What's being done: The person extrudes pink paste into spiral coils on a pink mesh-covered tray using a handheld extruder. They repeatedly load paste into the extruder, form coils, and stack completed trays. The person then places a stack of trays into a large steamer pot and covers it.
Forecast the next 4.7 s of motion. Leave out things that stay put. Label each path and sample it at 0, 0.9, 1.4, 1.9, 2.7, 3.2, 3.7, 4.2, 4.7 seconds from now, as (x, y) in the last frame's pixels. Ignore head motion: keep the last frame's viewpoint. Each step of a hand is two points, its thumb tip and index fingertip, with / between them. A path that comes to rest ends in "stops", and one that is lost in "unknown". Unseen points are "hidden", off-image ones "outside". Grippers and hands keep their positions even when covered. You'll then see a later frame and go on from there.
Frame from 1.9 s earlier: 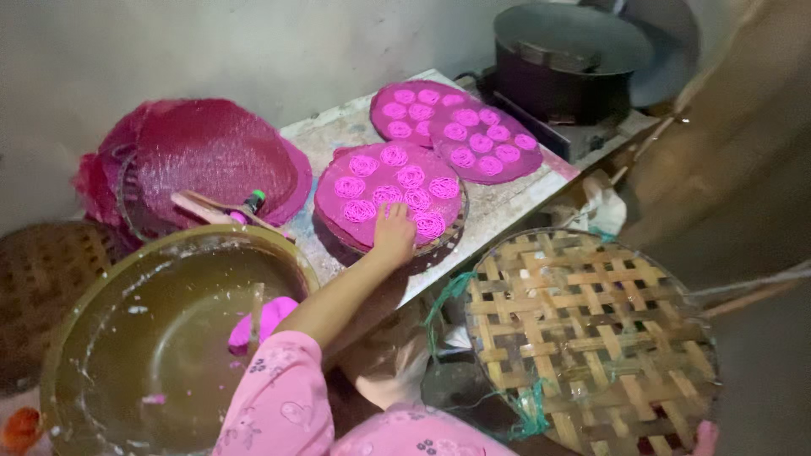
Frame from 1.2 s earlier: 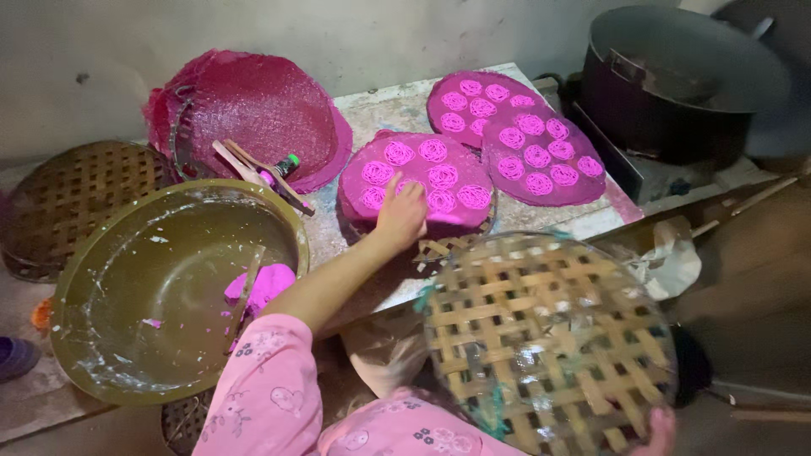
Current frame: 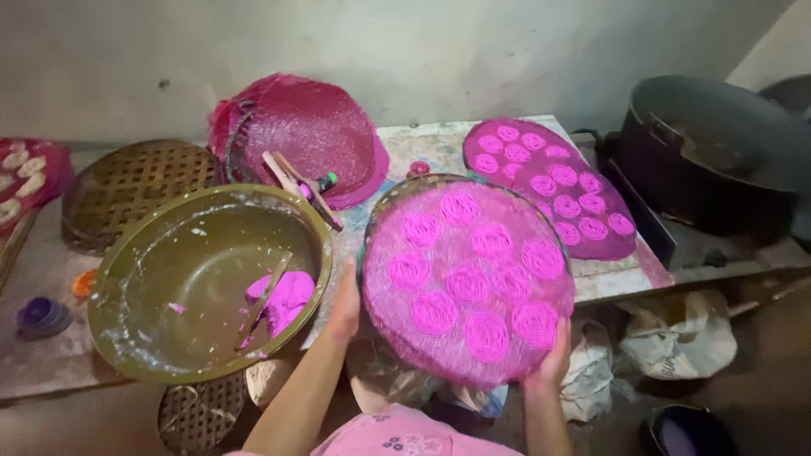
woven bamboo tray with green strings: (466, 276) (450, 242) hidden hidden hidden hidden hidden hidden hidden
pink mesh with eleven coils: (466, 281) (450, 237) (447, 231) stops
dark purple plastic cup: hidden hidden hidden hidden (380, 308) (351, 305) (349, 299) stops
green plastic cup: hidden hidden hidden hidden (392, 291) (407, 284) (415, 280) stops
blue-violet plastic cup: hidden hidden hidden hidden (400, 284) (412, 281) (405, 182) stops
dark blue plastic cup: (42, 315) (42, 315) (42, 315) (36, 319) (413, 290) (418, 285) (410, 179) (494, 187) (499, 195)
left hand: (350, 250)/(363, 243) (375, 255)/(359, 239) (23, 362)/outside (43, 297)/outside (398, 335)/(350, 279) (365, 317)/(332, 290) (366, 339)/(330, 302) (356, 387)/(341, 344) (293, 341)/(301, 306)
right hand: (568, 315)/(560, 297) (523, 245)/(529, 232) unknown

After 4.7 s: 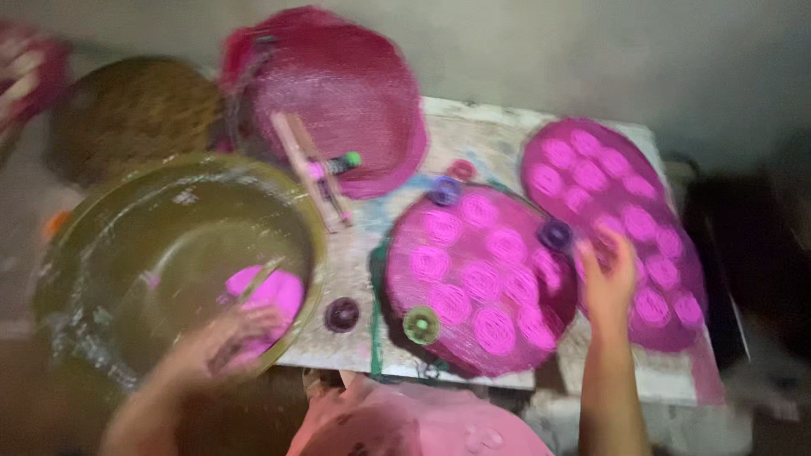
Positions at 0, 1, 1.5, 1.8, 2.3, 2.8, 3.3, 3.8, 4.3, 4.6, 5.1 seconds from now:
pink mesh with ten coils: (644, 272) (644, 272) (644, 272) (644, 272) (644, 272) (644, 272) (644, 272) (634, 270) (631, 267) (645, 267) (638, 229)
round woven bamboo tray: (137, 120) (131, 114) (127, 113) (118, 103) (222, 36) (484, 255) (469, 273) (479, 277) stops
left hand: (265, 363)/(284, 321) (68, 116)/(80, 120) (96, 131)/(107, 140) (84, 111)/(79, 123) (114, 140)/(88, 95) (381, 265)/(377, 232) (373, 263)/(353, 236) (619, 220)/(615, 214) (577, 220)/(550, 218) (597, 211)/(585, 208) (594, 146)/(602, 149)

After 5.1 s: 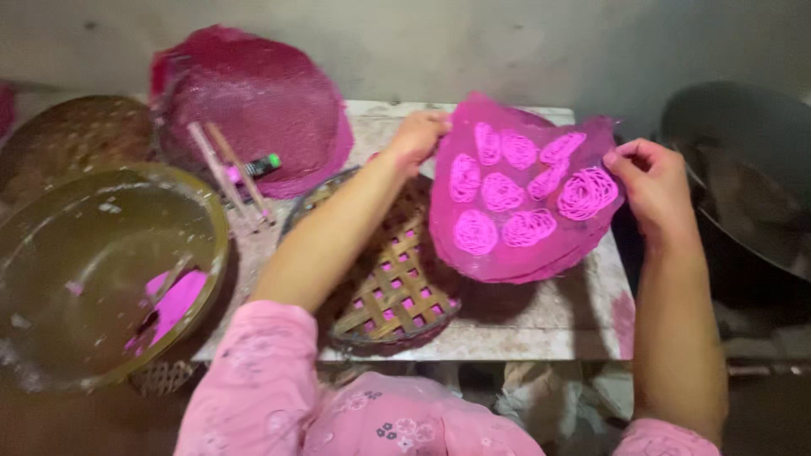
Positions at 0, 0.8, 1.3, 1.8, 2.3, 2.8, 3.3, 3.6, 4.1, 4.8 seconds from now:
pink mesh with ten coils: (522, 193) (383, 243) stops
dark purple plastic cup: (258, 309) (258, 309) (265, 318) (292, 292) (328, 256) (327, 305) (481, 213) (453, 192) (442, 184) (442, 184)
green plastic cup: hidden hidden hidden hidden (313, 256) (310, 303) stops
orange plastic cup: outside outside outside outside outside (192, 176) (302, 210) stops
left hand: (463, 118)/(472, 120) (273, 228)/(264, 208) outside outside outside (200, 199)/(196, 161) (319, 234)/(309, 191) (312, 219)/(294, 179) (8, 195)/(5, 184) (6, 179)/(29, 181)
right hand: (599, 152)/(601, 152) (446, 237)/(449, 225) (271, 328)/(273, 282) (313, 345)/(315, 307) (320, 287)/(328, 240) (327, 337)/(318, 283) (451, 220)/(486, 183) (423, 198)/(454, 164) (377, 165)/(385, 136) (377, 212)/(386, 188)

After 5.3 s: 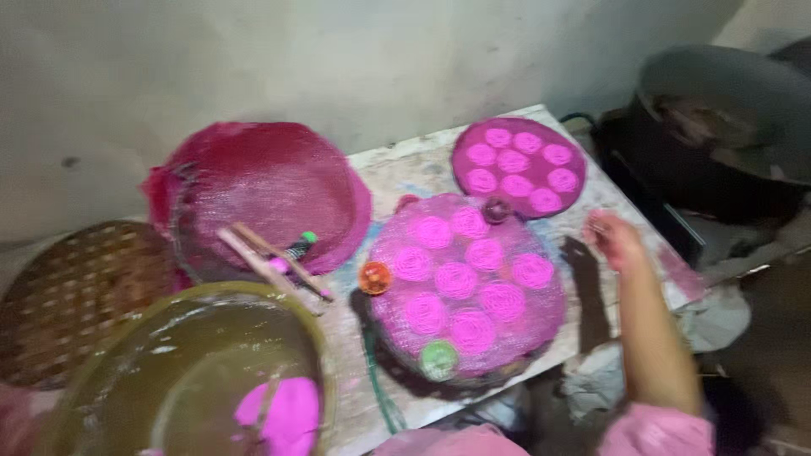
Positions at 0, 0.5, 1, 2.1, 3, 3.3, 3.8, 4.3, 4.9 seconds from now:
mesh-covered tray with nine coils: (517, 165) (504, 156) (534, 96) (425, 282) (412, 289) (424, 280) (437, 266) (427, 251) (405, 264)
left hand: (28, 360)/(44, 341) (118, 393)/(107, 365) (291, 342)/(286, 313) (362, 357)/(349, 340) (362, 406)/(358, 403) (300, 432)/(311, 425) outside/(242, 417) (397, 391)/(397, 372) (421, 360)/(420, 359)
right hand: (590, 205)/(585, 201) (558, 170)/(555, 168) (606, 131)/(607, 112) (531, 276)/(520, 260) (524, 254)/(526, 250) (545, 173)/(543, 168) (545, 221)/(541, 212) (549, 273)/(554, 268) (546, 248)/(547, 248)

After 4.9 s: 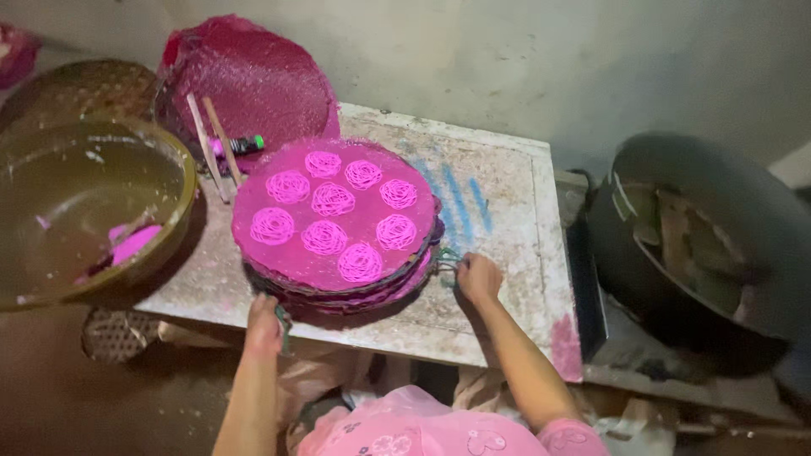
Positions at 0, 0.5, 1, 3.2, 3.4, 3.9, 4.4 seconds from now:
woven bamboo tray with green strings: (340, 251) (338, 255) (341, 256) (710, 246) (739, 250) hidden hidden
mesh-covered tray with nine coils: (333, 209) (333, 213) (349, 209) (716, 201) (722, 223) (717, 229) (717, 229)
left hand: (281, 280)/(279, 278) (272, 277)/(275, 271) (242, 276)/(254, 276) unknown
right hand: (454, 255)/(459, 257) (521, 200)/(519, 201) (510, 223)/(518, 194) outside outside outside outside

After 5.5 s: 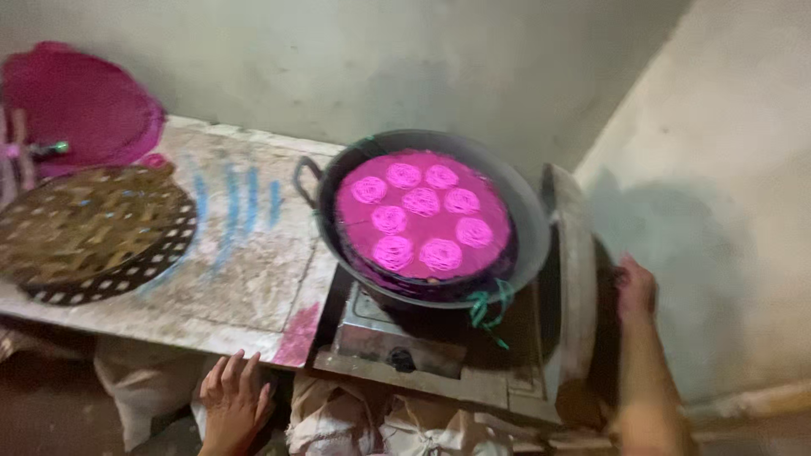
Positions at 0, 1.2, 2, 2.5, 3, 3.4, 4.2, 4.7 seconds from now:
round woven bamboo tray: (86, 225) (86, 225) (86, 225) (86, 225) (86, 225) (97, 230) outside outside
large metal pot lid: (573, 291) (430, 217) (389, 212) hidden hidden hidden hidden hidden
empty dark pink mesh sheet: (82, 108) (82, 108) (82, 108) (82, 108) (82, 108) (82, 108) outside (9, 55)
left hand: (270, 384)/(256, 352) (360, 240)/(313, 227) (247, 358)/(212, 342) outside/(69, 450) outside outside outside outside
right hand: (626, 241)/(618, 253) (425, 143)/(443, 140) (401, 206)/(406, 192) (152, 374)/(149, 364) (3, 362)/(0, 352) (141, 264)/(149, 267) (66, 129)/(96, 135) (86, 72)/(95, 70)

